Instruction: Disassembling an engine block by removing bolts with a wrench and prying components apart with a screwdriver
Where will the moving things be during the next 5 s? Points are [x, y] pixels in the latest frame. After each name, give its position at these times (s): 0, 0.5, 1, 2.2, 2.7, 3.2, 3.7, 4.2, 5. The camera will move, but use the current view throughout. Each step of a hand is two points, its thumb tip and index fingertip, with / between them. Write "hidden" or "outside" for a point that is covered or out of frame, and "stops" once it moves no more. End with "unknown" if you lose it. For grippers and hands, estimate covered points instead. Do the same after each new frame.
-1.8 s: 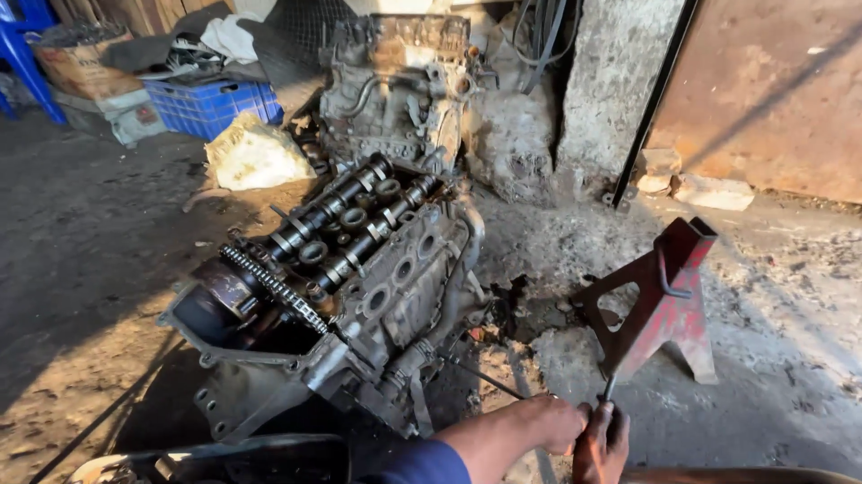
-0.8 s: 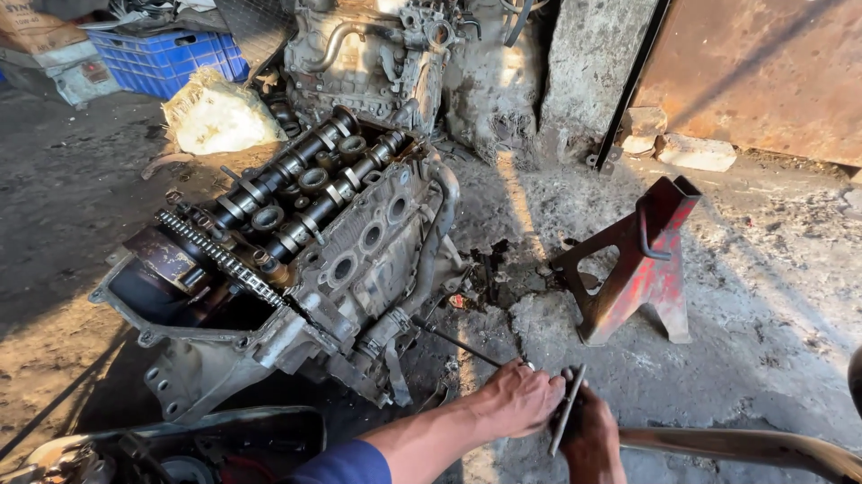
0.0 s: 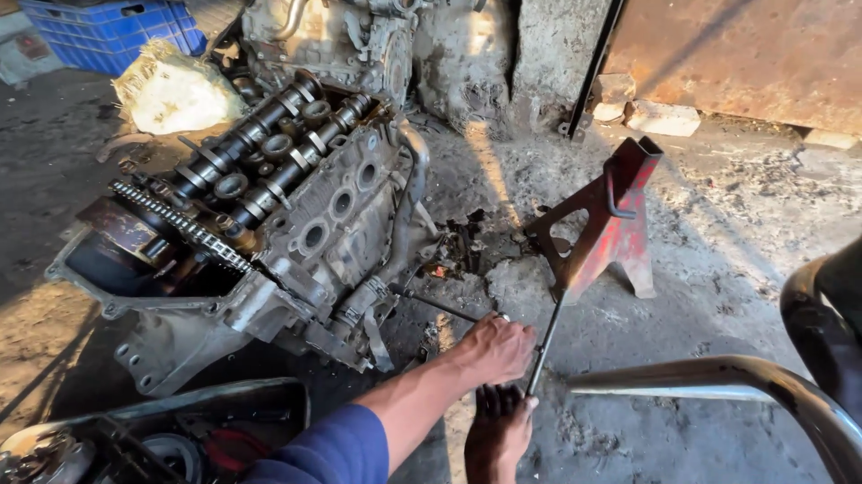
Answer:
left hand: [516, 354]/[500, 348] [522, 373]/[518, 367] [504, 348]/[497, 345] [492, 353]/[513, 345] [520, 352]/[508, 359] [484, 367]/[502, 351] [519, 355]/[506, 363] [493, 363]/[481, 355] [498, 362]/[490, 363]
right hand: [536, 403]/[511, 382] [565, 297]/[552, 305] [513, 412]/[536, 395] [555, 364]/[547, 364] [534, 385]/[536, 372] [542, 348]/[527, 341] [536, 380]/[554, 351] [562, 402]/[536, 365] [545, 342]/[545, 341]

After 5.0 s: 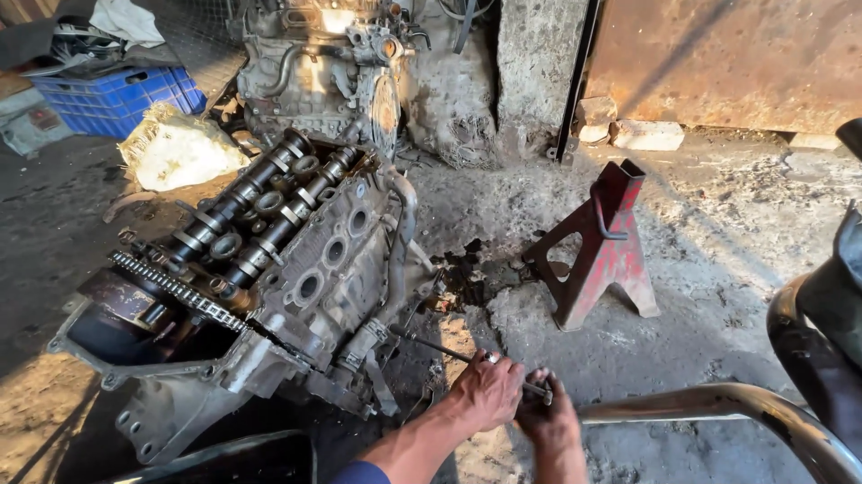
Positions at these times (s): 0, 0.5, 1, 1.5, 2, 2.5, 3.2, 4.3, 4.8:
T-handle socket wrench: [469, 360] [471, 366] [469, 376] [467, 360] [470, 367] [466, 365] [465, 364] [476, 425] [492, 460]
left hand: [503, 395]/[494, 396] [516, 392]/[512, 398] [475, 412]/[513, 389] [501, 404]/[482, 389] [492, 384]/[486, 392] [462, 395]/[504, 389] [452, 381]/[488, 391] [485, 438]/[487, 448] [412, 327]/[428, 309]
right hand: [549, 370]/[549, 369] [550, 417]/[551, 390] [571, 376]/[545, 374] [547, 464]/[517, 440] [580, 370]/[563, 366] [554, 448]/[529, 431] [578, 458]/[533, 446] [449, 398]/[463, 395] [394, 201]/[427, 186]

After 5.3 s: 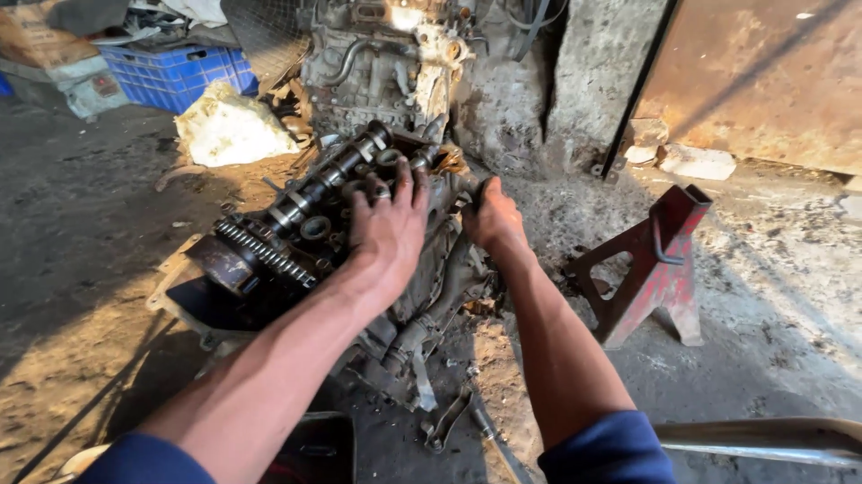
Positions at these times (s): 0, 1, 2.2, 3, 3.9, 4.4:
blue-handled screwdriver: hidden hidden hidden hidden [454, 288] [433, 244]
engine block with exposed camshafts and timing chain: [337, 266] [341, 269] [319, 285] stops
left hand: [399, 229]/[419, 177] [397, 226]/[420, 182] [423, 396]/[432, 366] outside [437, 232]/[427, 161] [426, 234]/[419, 173]
right hand: [460, 211]/[490, 187] [460, 219]/[479, 210] [360, 449]/[365, 441] [303, 476]/[304, 447] [468, 297]/[464, 276] [443, 252]/[441, 246]

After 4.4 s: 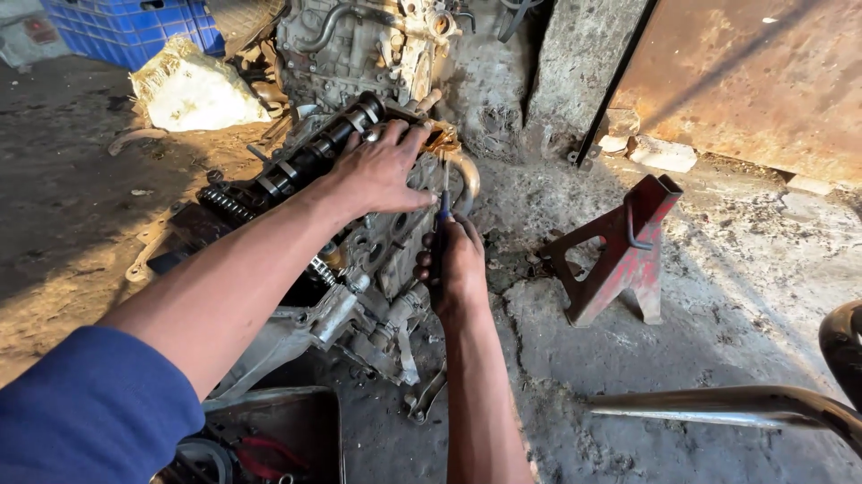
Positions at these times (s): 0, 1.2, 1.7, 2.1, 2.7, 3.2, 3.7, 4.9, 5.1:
blue-handled screwdriver: [444, 208] [434, 195] [439, 191] [458, 197] [460, 257] [446, 401] [432, 415] stops
engine block with exposed camshafts and timing chain: [334, 249] [334, 249] [334, 249] [334, 249] [334, 249] [334, 249] [316, 246] [320, 251] [290, 251]
left hand: [431, 201]/[424, 140] [407, 198]/[432, 150] [409, 202]/[433, 154] [406, 200]/[430, 151] [412, 204]/[435, 157] [413, 205]/[436, 147] [392, 193]/[404, 159] [354, 239]/[337, 228] [335, 246]/[320, 232]
right hand: [448, 218]/[442, 214] [436, 204]/[439, 195] [443, 197]/[449, 189] [464, 199]/[458, 184] [461, 269]/[458, 268] [443, 424]/[457, 400] [409, 182]/[409, 193] [413, 164]/[438, 172] [402, 184]/[430, 189]

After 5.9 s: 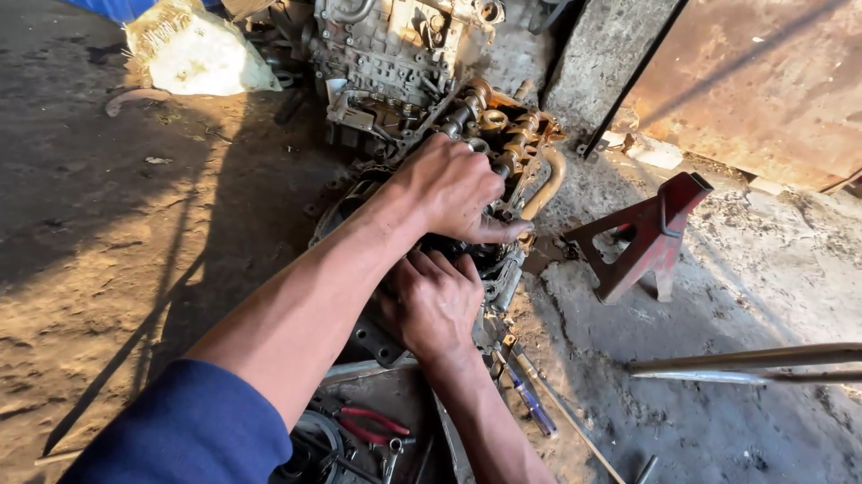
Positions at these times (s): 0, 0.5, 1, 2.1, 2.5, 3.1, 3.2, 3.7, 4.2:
blue-handled screwdriver: [523, 390] [523, 390] [523, 390] [523, 390] [523, 390] [523, 390] [523, 390] [522, 377] [603, 338]
engine block with exposed camshafts and timing chain: [444, 229] [442, 227] [476, 214] [508, 191] [517, 191] [513, 199] [505, 196] [510, 196] [510, 189]
left hand: [523, 230]/[460, 205] [537, 227]/[473, 200] [602, 186]/[547, 166] [640, 132]/[572, 116] [646, 140]/[580, 127] [648, 147]/[579, 129] [637, 141]/[576, 120] [622, 138]/[560, 122] [618, 134]/[550, 115]
right hand: [383, 292]/[404, 294] [379, 283]/[405, 288] [467, 252]/[494, 263] [511, 200]/[544, 202] [518, 202]/[552, 204] [515, 213]/[538, 216] [504, 212]/[533, 216] [511, 377]/[533, 371] [598, 352]/[597, 366]

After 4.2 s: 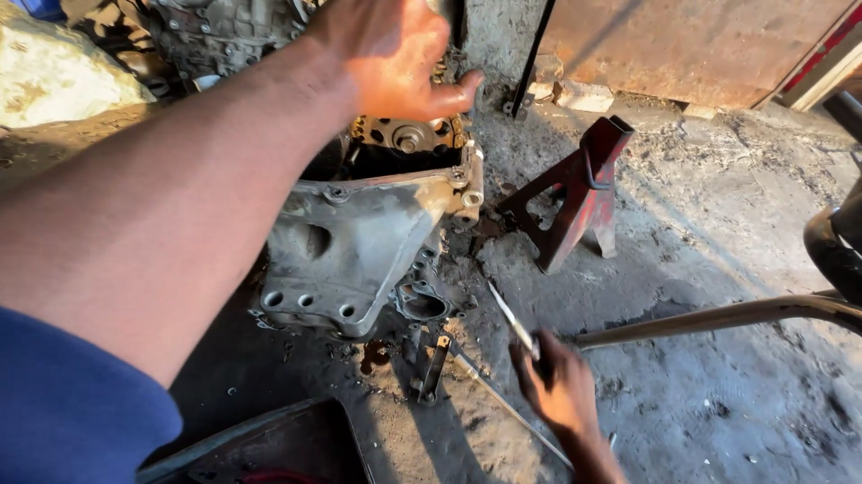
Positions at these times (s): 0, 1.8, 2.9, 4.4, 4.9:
blue-handled screwdriver: [523, 333] [430, 286] [486, 282] outside outside
engine block with exposed camshafts and timing chain: [366, 181] [361, 205] [379, 267] [272, 251] [262, 242]
left hand: [474, 88]/[387, 78] [471, 106]/[398, 101] [479, 225]/[414, 207] [261, 169]/[266, 164] [296, 165]/[311, 106]
right hand: [519, 351]/[525, 363] [442, 272]/[460, 297] [489, 278]/[505, 297] [459, 336]/[463, 347] [138, 359]/[229, 351]

